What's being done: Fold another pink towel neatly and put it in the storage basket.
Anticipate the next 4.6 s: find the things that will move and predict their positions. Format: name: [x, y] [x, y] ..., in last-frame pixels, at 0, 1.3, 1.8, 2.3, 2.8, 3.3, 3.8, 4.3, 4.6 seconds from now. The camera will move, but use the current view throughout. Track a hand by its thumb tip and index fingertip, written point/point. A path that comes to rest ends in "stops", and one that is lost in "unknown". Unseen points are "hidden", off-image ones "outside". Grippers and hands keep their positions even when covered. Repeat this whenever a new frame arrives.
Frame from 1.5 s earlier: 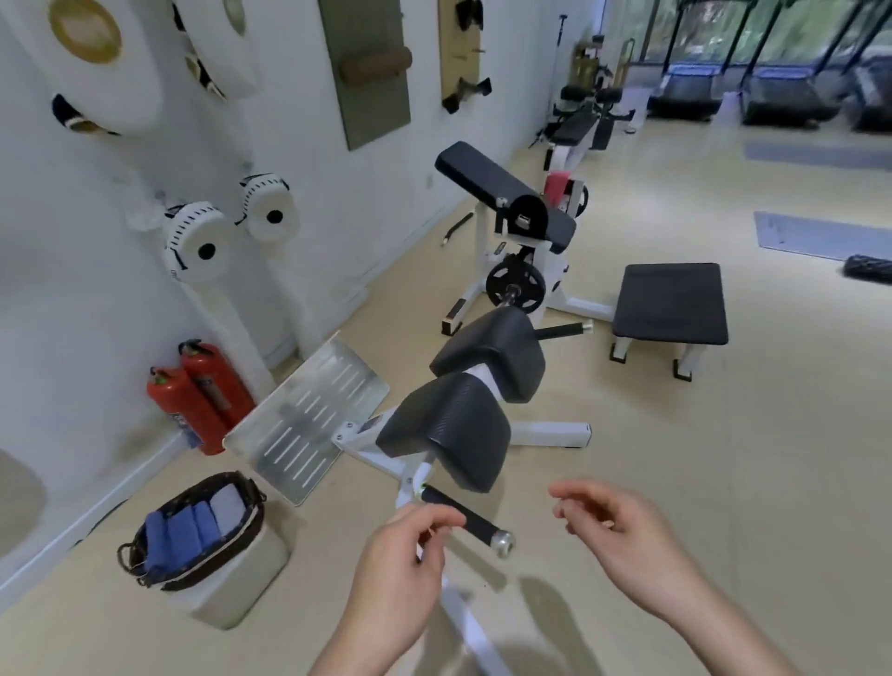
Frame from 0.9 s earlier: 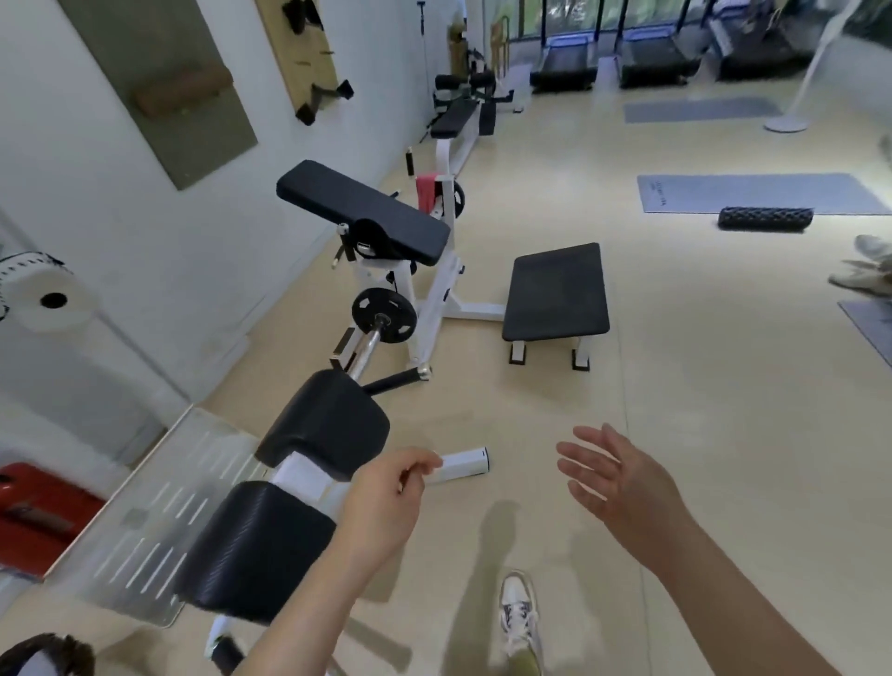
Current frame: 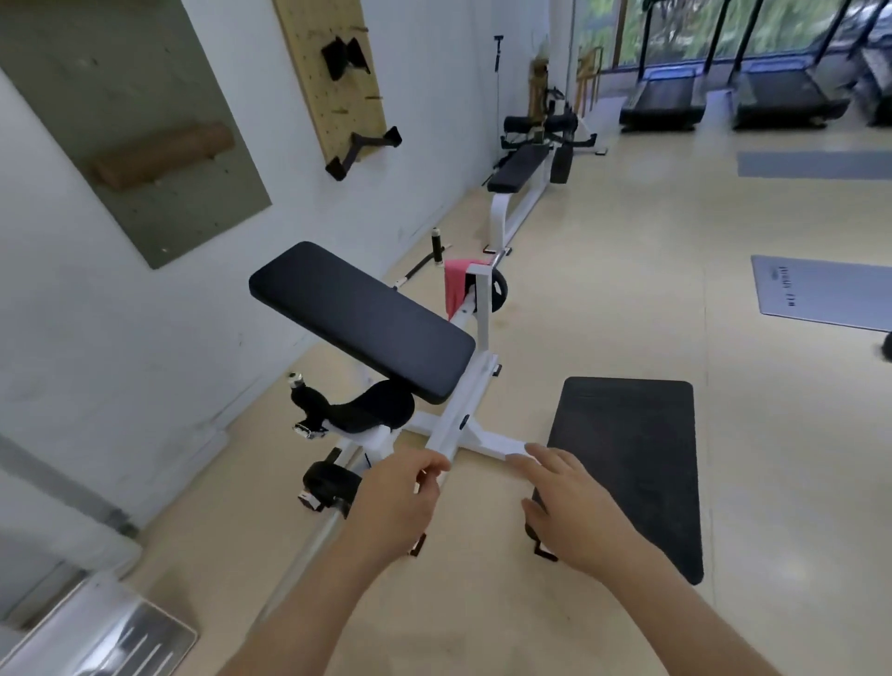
pink towel: [457, 283] [457, 264] [467, 291] [462, 254] [419, 238] [390, 228] [380, 230] [372, 245] [375, 306]
left hand: [434, 473]/[450, 470] [446, 241]/[449, 237] [453, 262]/[450, 260] [447, 198]/[453, 194] [379, 169]/[388, 163] [369, 145]/[373, 154] [344, 138]/[346, 139] [333, 168]/[324, 183] [302, 254]/[302, 253]
right hand: [524, 496]/[506, 450] [482, 212]/[479, 234] [467, 255]/[463, 254] [459, 199]/[440, 191] [439, 183]/[439, 176] [382, 154]/[364, 147] [388, 173]/[394, 162] [374, 174]/[373, 183] [347, 228]/[353, 229]

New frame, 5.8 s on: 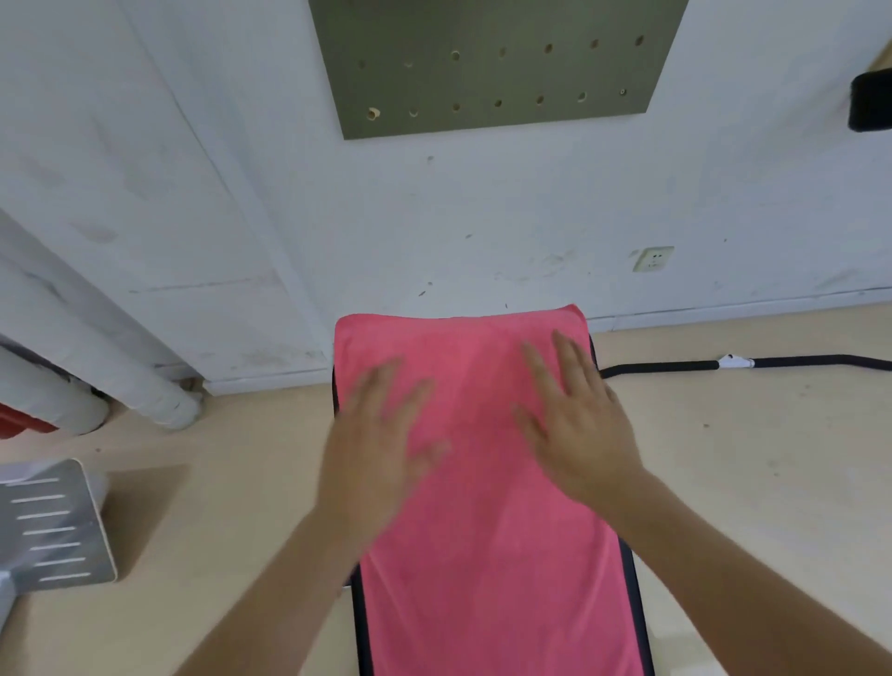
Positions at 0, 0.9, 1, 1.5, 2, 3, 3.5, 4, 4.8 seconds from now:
pink towel: [485, 516] [483, 527] [483, 539] [485, 561] [483, 552] [484, 546] [492, 504] [478, 445] [464, 455]
left hand: [443, 436]/[424, 376] outside outside outside outside outside [367, 522]/[383, 512] [354, 325]/[356, 335] [301, 378]/[290, 374]
right hand: [519, 400]/[532, 340] outside outside outside outside outside [633, 450]/[623, 443] [560, 309]/[560, 313] [609, 339]/[622, 307]

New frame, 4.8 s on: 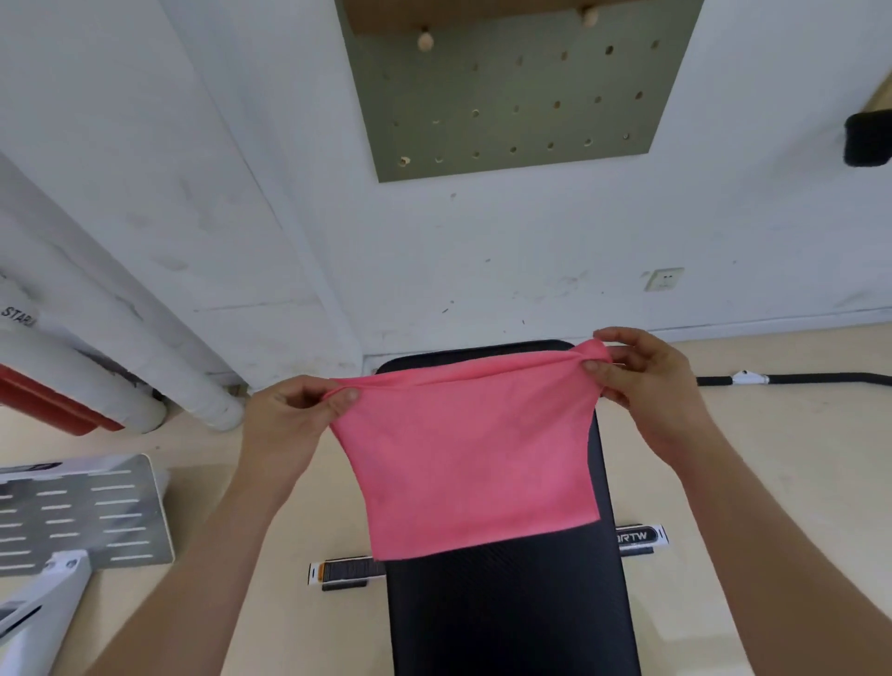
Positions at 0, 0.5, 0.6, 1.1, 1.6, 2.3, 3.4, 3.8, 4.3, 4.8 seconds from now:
pink towel: [474, 453] [486, 599] [495, 605] [495, 533] [495, 532] [497, 529] [497, 530] [497, 519] [473, 239] [488, 434]
left hand: [356, 394]/[349, 391] [283, 534]/[285, 512] [346, 496]/[337, 495] [392, 445]/[390, 440] [390, 456]/[396, 454] [390, 430]/[391, 433] [397, 441]/[397, 440] [378, 432]/[379, 449] [280, 217]/[301, 214] [395, 526]/[391, 529]
right hand: [586, 368]/[595, 344] [701, 521]/[732, 504] [661, 501]/[665, 474] [583, 435]/[571, 405] [544, 440]/[543, 437] [554, 405]/[563, 406] [569, 422]/[574, 421] [595, 410]/[586, 406] [673, 160]/[671, 152] [613, 506]/[605, 502]

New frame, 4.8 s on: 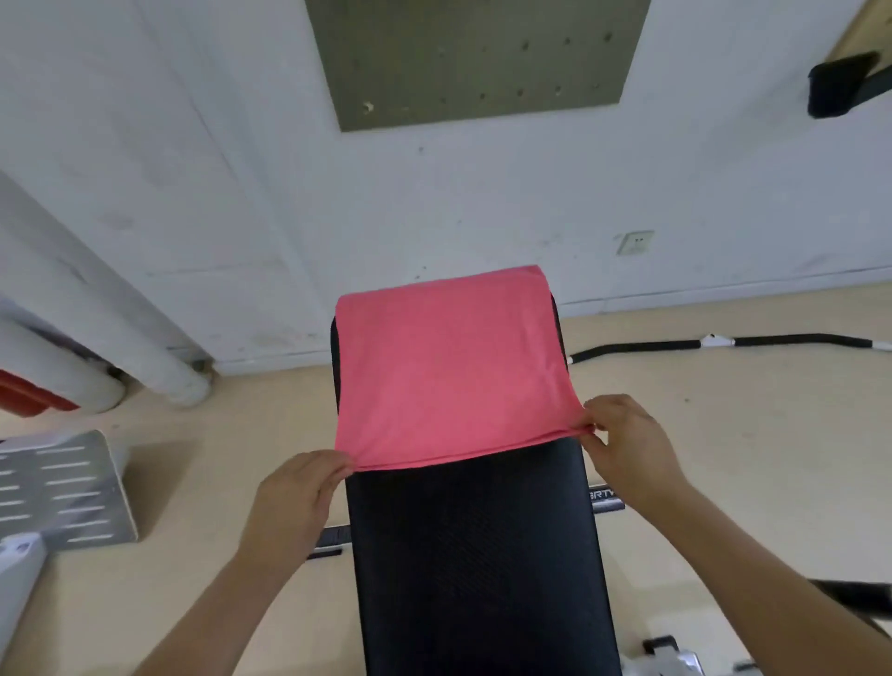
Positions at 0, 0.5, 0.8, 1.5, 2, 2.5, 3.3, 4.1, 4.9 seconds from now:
pink towel: [453, 369] [450, 384] [450, 396] [459, 428] [460, 400] [460, 396] [463, 384] [448, 401] [449, 392]
left hand: [353, 462]/[351, 471] [315, 530]/[355, 501] [348, 519]/[359, 514] [346, 495]/[372, 498] [352, 365]/[362, 359] [347, 353]/[349, 355] [475, 438]/[472, 390] [433, 506]/[435, 437] [426, 516]/[438, 489]
right hand: [581, 438]/[573, 434] [587, 474]/[560, 468] [584, 483]/[574, 490] [584, 465]/[572, 460] [562, 346]/[555, 346] [559, 337]/[552, 343] [537, 307]/[532, 303] [436, 350]/[447, 302] [461, 507]/[467, 450]

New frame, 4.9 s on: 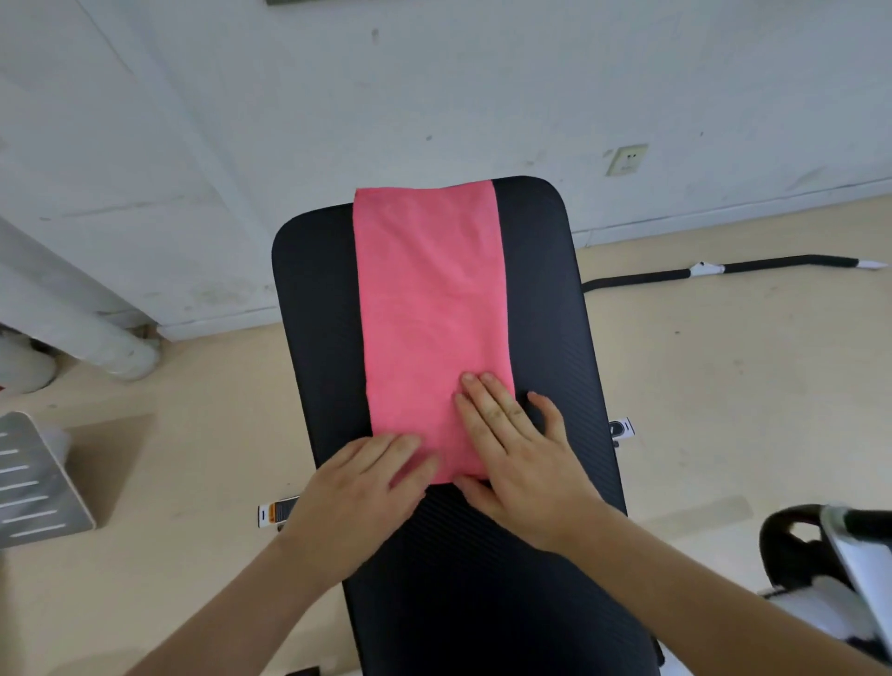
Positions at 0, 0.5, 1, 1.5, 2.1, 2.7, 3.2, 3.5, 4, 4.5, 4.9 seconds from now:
pink towel: [436, 330] [435, 323] [441, 342] [442, 434] [431, 411] [424, 408] [414, 383] [424, 386] [424, 389] [419, 391] [424, 426]
left hand: [419, 484]/[431, 451] [415, 461]/[410, 456] [437, 500]/[432, 451] [448, 538]/[439, 541] [370, 370]/[378, 388] [357, 364]/[358, 359] [441, 445]/[431, 403] [452, 450]/[423, 383] [453, 462]/[428, 381] [420, 476]/[412, 425] [411, 489]/[412, 477]
right hand: [462, 470]/[464, 400] [486, 483]/[487, 432] [494, 475]/[496, 472] [520, 518]/[518, 513] [458, 336]/[468, 334] [451, 324]/[469, 307] [454, 394]/[416, 347] [447, 373]/[421, 344] [454, 433]/[439, 390] [468, 448]/[448, 396] [474, 470]/[463, 448]

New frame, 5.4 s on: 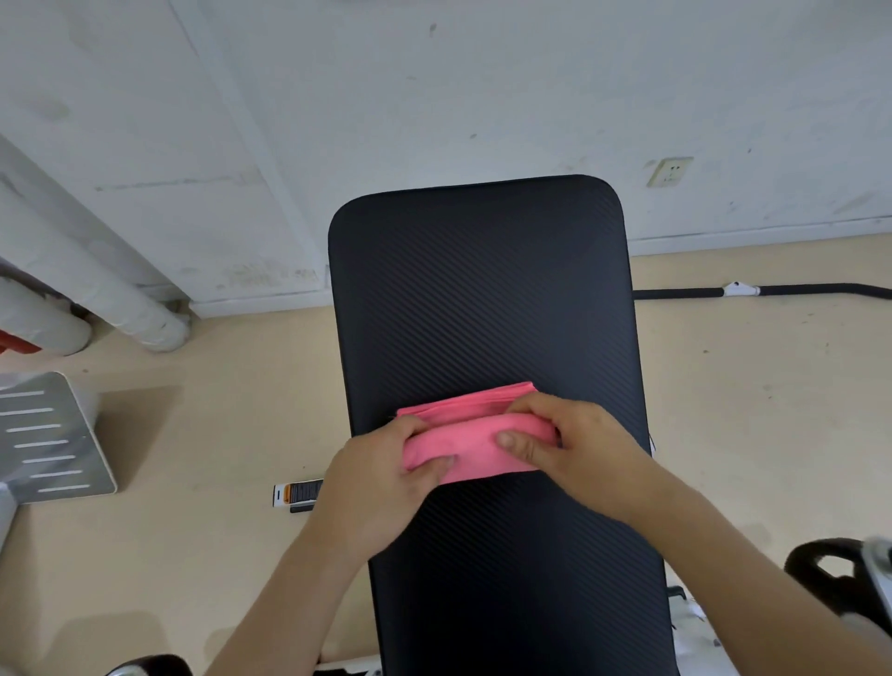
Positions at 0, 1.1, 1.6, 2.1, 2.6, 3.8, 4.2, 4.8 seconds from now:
pink towel: [471, 436] [469, 462] outside hidden hidden hidden hidden hidden
left hand: [456, 451]/[444, 422] [461, 460]/[442, 429] outside unknown

